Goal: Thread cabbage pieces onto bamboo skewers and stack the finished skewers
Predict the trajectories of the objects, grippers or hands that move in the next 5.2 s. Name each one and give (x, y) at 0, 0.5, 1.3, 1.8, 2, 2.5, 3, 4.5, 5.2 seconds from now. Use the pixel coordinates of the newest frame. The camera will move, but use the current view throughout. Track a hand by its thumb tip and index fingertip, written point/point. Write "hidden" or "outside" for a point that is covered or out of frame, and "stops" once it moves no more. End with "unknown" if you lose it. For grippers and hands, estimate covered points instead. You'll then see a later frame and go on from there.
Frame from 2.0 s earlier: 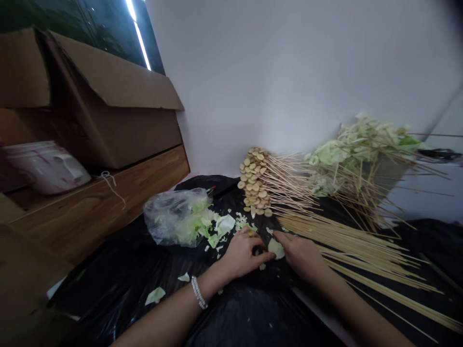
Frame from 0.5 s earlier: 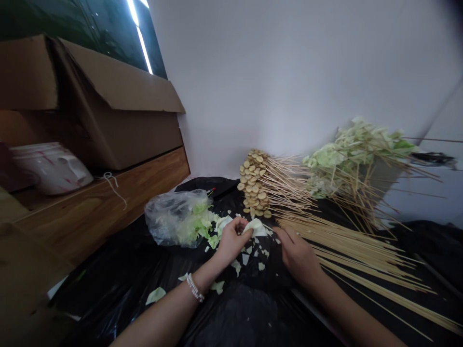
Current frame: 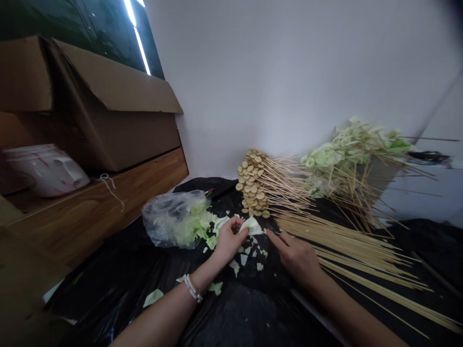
pale cabbage piece: (252, 227) (257, 227) (257, 229) (256, 228) (256, 231) (254, 233) (257, 236) (258, 230) (257, 224)
left hand: (249, 229)/(245, 228) (255, 232)/(251, 232) (256, 232)/(251, 227) (254, 229)/(255, 227) (254, 231)/(255, 229) (248, 236)/(252, 231) (256, 238)/(258, 231) (256, 230)/(251, 225) (221, 226)/(225, 219)
right hand: (280, 243)/(267, 231) (280, 245)/(268, 233) (276, 246)/(262, 235) (277, 245)/(261, 234) (275, 245)/(261, 239) (272, 245)/(263, 245) (270, 246)/(260, 246) (270, 241)/(268, 243) (274, 237)/(270, 240)

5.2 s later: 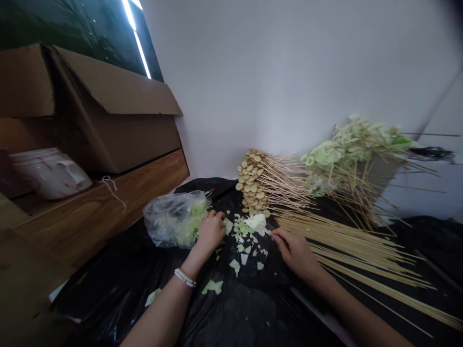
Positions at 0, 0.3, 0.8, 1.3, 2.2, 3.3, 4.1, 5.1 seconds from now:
bamboo skewer: (268, 231) (269, 231) (266, 233) (267, 234) (267, 234) (262, 236) (258, 232) (270, 228)
pale cabbage piece: (257, 224) (258, 223) (254, 227) (255, 227) (256, 227) (252, 230) (243, 219) (262, 221)
pale cabbage piece: (228, 226) (229, 221) (235, 214) (240, 217) (243, 217) (242, 226) (232, 210) (251, 212)
left hand: (221, 226)/(226, 219) (225, 217)/(226, 214) (228, 210)/(226, 210) (234, 213)/(231, 214) (242, 217)/(242, 218) (244, 225)/(246, 219) (241, 216)/(238, 208) (230, 238)/(224, 237)
right hand: (274, 236)/(270, 239) (275, 236)/(270, 239) (273, 239)/(266, 243) (273, 239)/(267, 243) (273, 241)/(266, 244) (271, 244)/(261, 241) (269, 242)/(261, 240) (277, 235)/(270, 233)

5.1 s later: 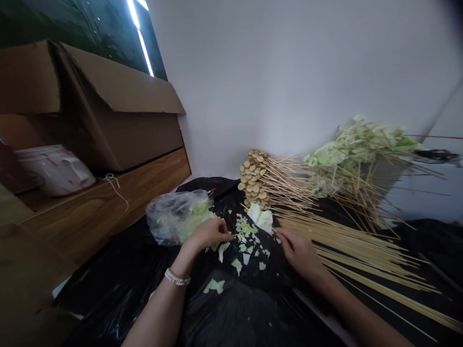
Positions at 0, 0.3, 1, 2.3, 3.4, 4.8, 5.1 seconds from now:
bamboo skewer: (273, 228) (272, 229) (271, 230) (270, 233) (268, 235) (262, 235) (261, 235)
pale cabbage piece: (265, 221) (264, 222) (263, 224) (261, 228) (260, 230) (252, 227) (250, 229)
pale cabbage piece: (254, 212) (253, 214) (251, 216) (249, 221) (249, 222) (246, 223) (243, 224)
small cabbage sliver: (223, 251) (218, 257) (228, 221) (236, 209) (239, 210) stops
left hand: (232, 237)/(226, 236) (224, 254)/(227, 245) (229, 215)/(229, 212) (236, 212)/(235, 211) (235, 214)/(236, 214) (245, 217)/(230, 203) (239, 212)/(235, 219)
right hand: (279, 235)/(272, 233) (278, 236)/(272, 235) (277, 238)/(270, 235) (276, 240)/(268, 242) (275, 243)/(268, 247) (273, 242)/(265, 241) (272, 243)/(264, 244)

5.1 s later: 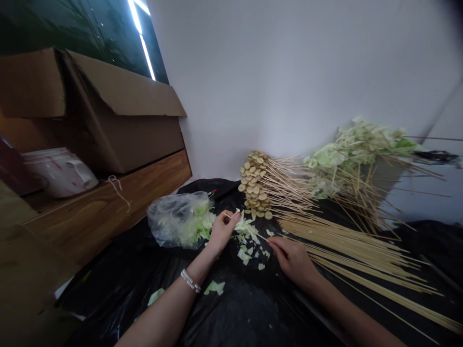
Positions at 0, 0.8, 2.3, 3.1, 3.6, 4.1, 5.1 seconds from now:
bamboo skewer: (261, 236) (264, 234) (295, 200) (393, 135) hidden hidden hidden
pale cabbage piece: (250, 230) (253, 228) (281, 193) (376, 129) hidden hidden hidden
pale cabbage piece: (243, 226) (242, 220) (269, 183) (365, 126) hidden hidden hidden
small cabbage sliver: (238, 214) (235, 214) (262, 186) hidden hidden hidden hidden
left hand: (240, 213)/(236, 220) (231, 209)/(229, 206) (237, 214)/(229, 202) (230, 214)/(227, 204) (229, 211)/(227, 203) (231, 204)/(231, 201) (254, 317)/(264, 300)
right hand: (272, 245)/(265, 245) (276, 243)/(268, 241) (310, 210)/(301, 205) (389, 126)/(391, 127) (386, 137)/(377, 134) (327, 260)/(329, 268) (340, 269)/(331, 269)

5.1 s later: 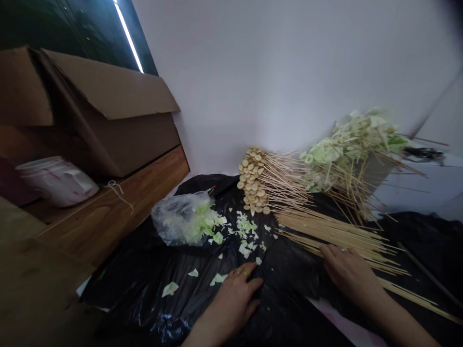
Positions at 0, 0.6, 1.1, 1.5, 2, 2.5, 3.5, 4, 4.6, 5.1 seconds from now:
bamboo skewer: (311, 248) (277, 249) (267, 247) (267, 246) (267, 247) (266, 245) (271, 245) (260, 230) (256, 221) (254, 219)
green cabbage piece: hidden hidden hidden hidden hidden hidden (235, 224) (232, 215) (237, 214) (227, 213)
left hand: (255, 301)/(264, 287) (248, 281)/(257, 267) unknown
right hand: (328, 258)/(321, 257) (260, 247)/(251, 241) (261, 248)/(251, 242) (261, 248)/(251, 243) (261, 248)/(251, 242) (260, 248)/(252, 244) (262, 246)/(258, 245) (267, 235)/(265, 238) (267, 228)/(268, 233) (266, 229)/(262, 227)

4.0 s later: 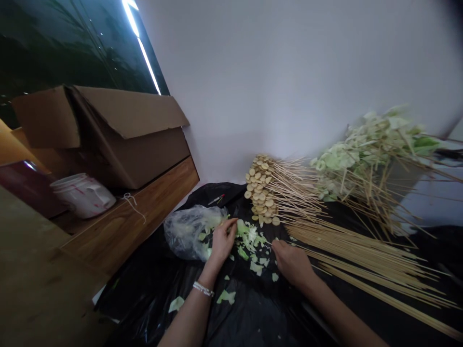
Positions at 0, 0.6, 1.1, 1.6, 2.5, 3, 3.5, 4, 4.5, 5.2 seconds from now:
bamboo skewer: (271, 244) (266, 233) (263, 231) (264, 238) (261, 235) (263, 229) (277, 229) (272, 235) (271, 236) (273, 241)
green cabbage piece: (240, 227) (245, 226) (235, 224) (240, 228) (237, 223) (243, 218) (252, 224) (252, 223) (253, 224) (262, 233)
left hand: (235, 223)/(239, 220) (243, 233)/(242, 223) (234, 223)/(235, 217) (238, 226)/(240, 227) (238, 226)/(238, 223) (246, 221)/(244, 218) (253, 226)/(252, 225) (254, 226)/(251, 225) (253, 227)/(252, 225) (261, 234)/(262, 230)
right hand: (278, 249)/(276, 252) (278, 242)/(279, 247) (276, 243)/(272, 240) (274, 248)/(268, 242) (277, 249)/(267, 239) (284, 246)/(273, 233) (296, 237)/(291, 241) (289, 244)/(283, 248) (286, 245)/(280, 251) (281, 247)/(278, 254)

